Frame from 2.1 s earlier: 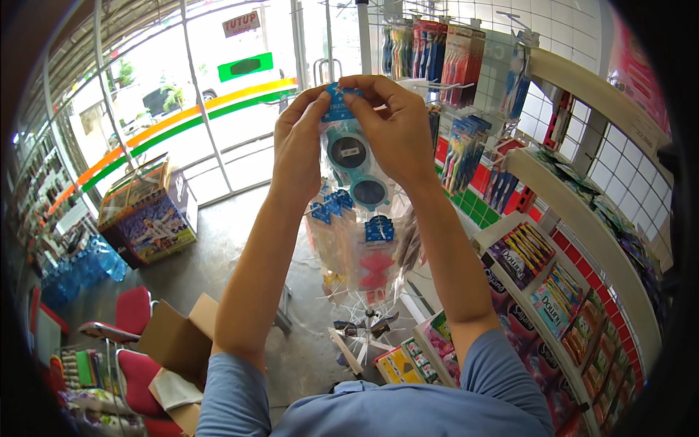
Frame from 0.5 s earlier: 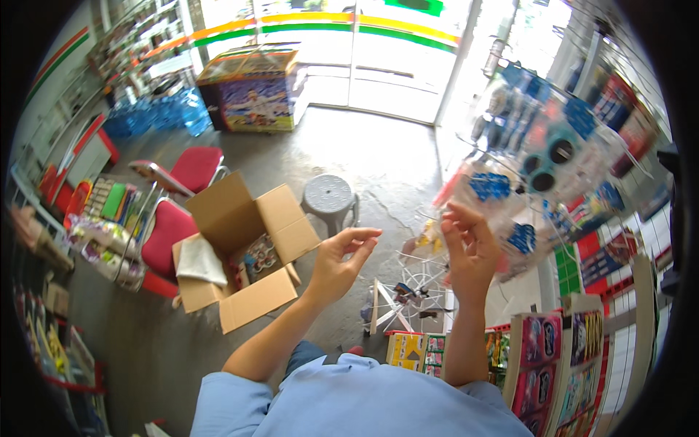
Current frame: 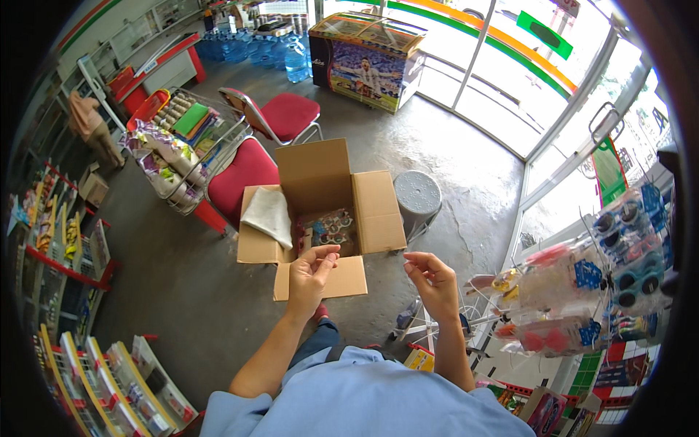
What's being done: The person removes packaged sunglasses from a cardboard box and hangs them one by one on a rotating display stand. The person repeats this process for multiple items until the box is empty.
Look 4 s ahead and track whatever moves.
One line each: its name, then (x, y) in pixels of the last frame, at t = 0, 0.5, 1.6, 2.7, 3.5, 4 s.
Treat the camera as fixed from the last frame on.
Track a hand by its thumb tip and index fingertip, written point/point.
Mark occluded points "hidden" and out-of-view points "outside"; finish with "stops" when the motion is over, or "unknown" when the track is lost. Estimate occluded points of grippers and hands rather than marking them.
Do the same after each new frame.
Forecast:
left hand: (334, 255)/(338, 247) (287, 235)/(292, 230) (294, 243)/(296, 239) (306, 255)/(308, 245) stops
right hand: (407, 268)/(406, 256) (335, 238)/(333, 231) (322, 228)/(323, 228) (314, 255)/(318, 256) (323, 212)/(328, 213) (336, 240)/(335, 231)

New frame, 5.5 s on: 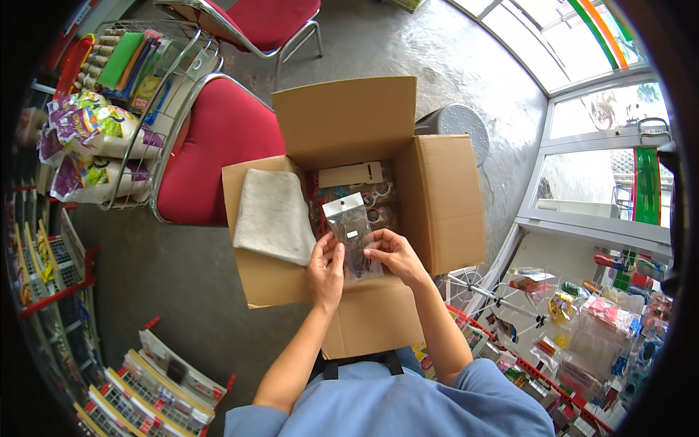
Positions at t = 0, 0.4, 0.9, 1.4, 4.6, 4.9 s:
packaged tortoiseshell sunglasses: (352, 235) (388, 258) (445, 308) (441, 315) (577, 399) (578, 394)
rotating wire display stand: (590, 339) (590, 339) (590, 339) (590, 339) (608, 349) (609, 354)
left hand: (341, 245)/(335, 233) (387, 268)/(384, 258) (445, 318)/(445, 308) (447, 323)/(447, 311) (590, 410)/(596, 401) (592, 404)/(599, 395)
right hand: (365, 252)/(365, 242) (402, 269)/(403, 247) (471, 309)/(470, 304) (464, 334)/(465, 310) unknown

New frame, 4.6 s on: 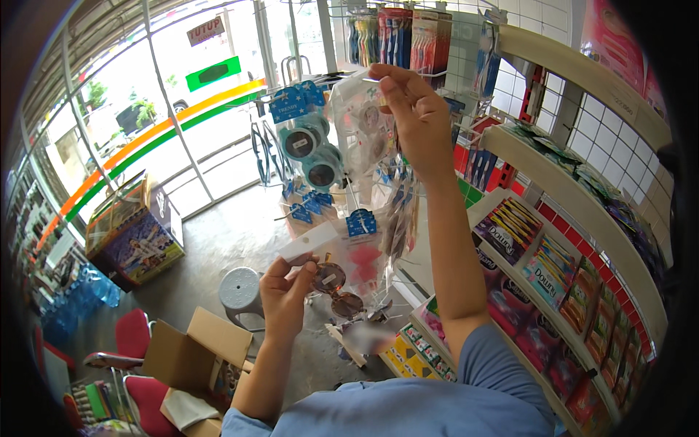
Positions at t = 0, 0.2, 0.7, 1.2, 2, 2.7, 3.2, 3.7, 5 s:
packaged tortoiseshell sunglasses: (328, 279) (317, 279) (300, 279) (309, 255) (309, 143) (333, 128) (326, 137) stops
packaged white and red sunglasses: (232, 380) (232, 380) (232, 380) (232, 380) (232, 380) (232, 380) (232, 380) (232, 380) (249, 385)
left hand: (313, 264)/(311, 253) (297, 266)/(294, 255) (276, 266)/(274, 256) (285, 240)/(284, 229) (270, 95)/(275, 90) (294, 142)/(282, 122) (242, 328)/(237, 316) (225, 408)/(224, 404) (236, 406)/(231, 402)
right hand: (389, 80)/(380, 67) (303, 100)/(302, 78) (225, 133)/(232, 101) (294, 212)/(292, 187) (304, 95)/(296, 77) (338, 93)/(333, 81) (252, 252)/(246, 227) (220, 365)/(215, 360) (261, 382)/(260, 378)

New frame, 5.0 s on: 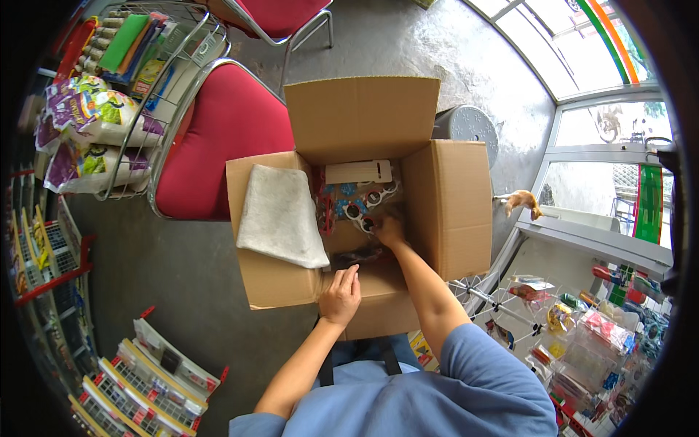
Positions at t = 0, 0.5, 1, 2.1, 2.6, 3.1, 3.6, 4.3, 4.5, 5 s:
packaged white and red sunglasses: (360, 217) (355, 222) (352, 221) (529, 381) (544, 408) (550, 423) (565, 436) (583, 434) (587, 429) (599, 427)
left hand: (355, 276)/(357, 266) (355, 275)/(356, 266) (353, 274)/(355, 266) (533, 383)/(540, 368) (550, 411)/(556, 399) (556, 420)/(563, 410) (576, 436)/(584, 427) (592, 429)/(594, 426) (598, 425)/(600, 421) unknown
right hand: (374, 228)/(376, 222) (363, 232)/(370, 224) (351, 226)/(357, 223) (542, 387)/(551, 381) (553, 410)/(557, 408) (564, 425)/(570, 417) (576, 431)/(582, 427) unknown

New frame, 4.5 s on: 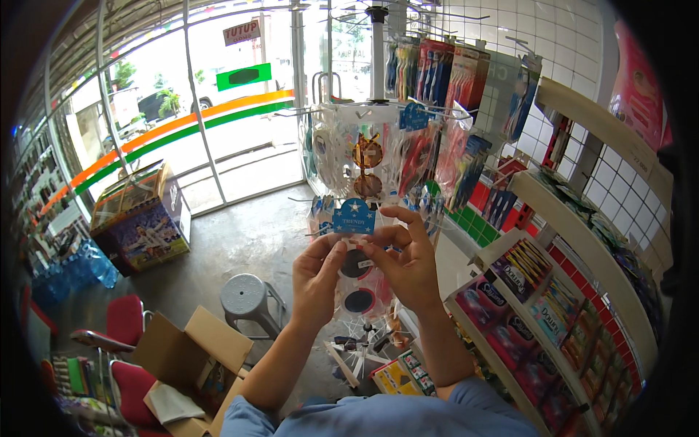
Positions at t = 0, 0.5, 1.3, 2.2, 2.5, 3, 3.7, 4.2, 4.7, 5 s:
packaged white and red sunglasses: (356, 262) (355, 234) (360, 264) (357, 256) (356, 204) (361, 183) (362, 168) stops
left hand: (342, 244)/(349, 237) (339, 208)/(347, 201) (353, 235)/(357, 235) (350, 226)/(351, 218) (343, 171)/(341, 143) (350, 149)/(351, 125) (320, 249)/(311, 220) (268, 385)/(266, 377) (238, 405)/(238, 399) (213, 411)/(214, 406)
right hand: (365, 249)/(382, 209) (363, 224)/(371, 193) (365, 261)/(375, 231) (362, 251)/(371, 220) (362, 196)/(371, 157) (365, 170)/(374, 132) (378, 223)/(396, 184) (297, 351)/(286, 342) (234, 375)/(226, 369) (206, 379)/(205, 376)

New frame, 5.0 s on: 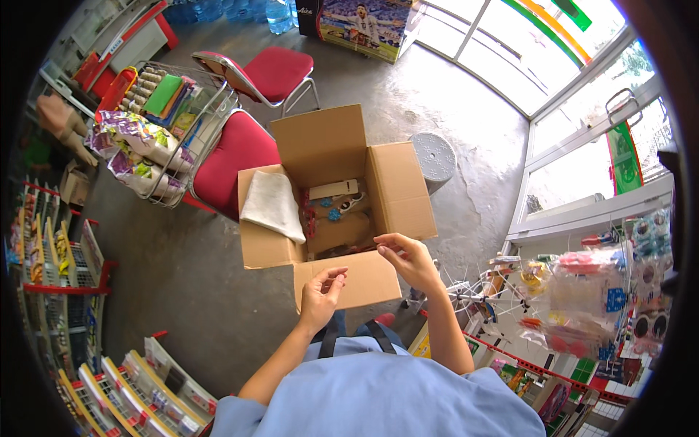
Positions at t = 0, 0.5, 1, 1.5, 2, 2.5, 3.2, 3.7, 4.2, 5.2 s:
packaged white and red sunglasses: (346, 205) (346, 205) (342, 205) (318, 200) (437, 270) (537, 361) (592, 395) (604, 379) hidden hidden
left hand: (342, 277)/(347, 271) (324, 250)/(326, 245) (321, 250)/(323, 243) (320, 215)/(311, 206) (414, 258)/(419, 259) (542, 342)/(544, 339) (612, 373)/(612, 371) (629, 357)/(628, 353) unknown
right hand: (381, 249)/(379, 240) (346, 235)/(348, 229) (344, 230)/(341, 214) (325, 244)/(317, 224) (455, 280)/(472, 255) (545, 349)/(548, 343) (604, 388)/(613, 384) (619, 371)/(628, 365) unknown

